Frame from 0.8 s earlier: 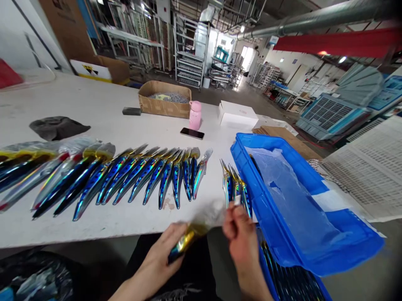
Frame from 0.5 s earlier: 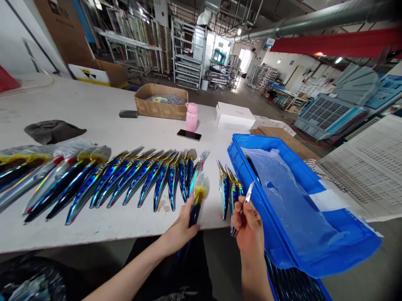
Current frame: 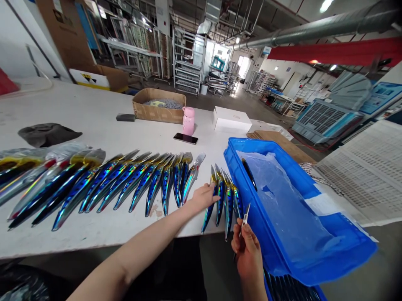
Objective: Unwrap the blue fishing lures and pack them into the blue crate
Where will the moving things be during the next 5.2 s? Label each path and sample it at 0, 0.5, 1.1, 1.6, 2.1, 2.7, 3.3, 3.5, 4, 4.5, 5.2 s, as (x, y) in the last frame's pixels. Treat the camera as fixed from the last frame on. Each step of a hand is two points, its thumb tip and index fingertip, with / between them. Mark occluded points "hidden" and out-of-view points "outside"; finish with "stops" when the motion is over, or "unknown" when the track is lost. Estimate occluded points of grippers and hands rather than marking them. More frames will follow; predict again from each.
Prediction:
blue fishing lure with yellow head: (191, 179) (194, 178) (174, 197) (168, 226) (161, 243) (194, 205) (202, 197) stops
blue fishing lure with yellow head: (185, 175) (185, 175) (185, 175) (185, 175) (185, 175) (185, 175) (190, 169) (190, 171) (160, 201) (157, 228) (161, 248)
small metal knife: (244, 224) (237, 229) (216, 229) (187, 234) (187, 235) (227, 220) (240, 227) (231, 232) (203, 231) (174, 232) (256, 205)
left hand: (217, 196)/(214, 184) (198, 176)/(202, 168) (181, 199)/(183, 179) (166, 247)/(183, 215) (160, 275)/(174, 230) (203, 198)/(194, 181) (202, 181)/(198, 168) (195, 177)/(196, 165) (172, 204)/(171, 193) (160, 237)/(163, 213) (159, 264)/(167, 233)
right hand: (244, 227)/(239, 222) (236, 233)/(230, 227) (215, 234)/(207, 231) (186, 241)/(177, 248) (194, 233)/(186, 241) (227, 224)/(221, 220) (240, 232)/(233, 227) (232, 235)/(224, 230) (202, 235)/(195, 233) (173, 237)/(165, 244) (253, 203)/(250, 199)

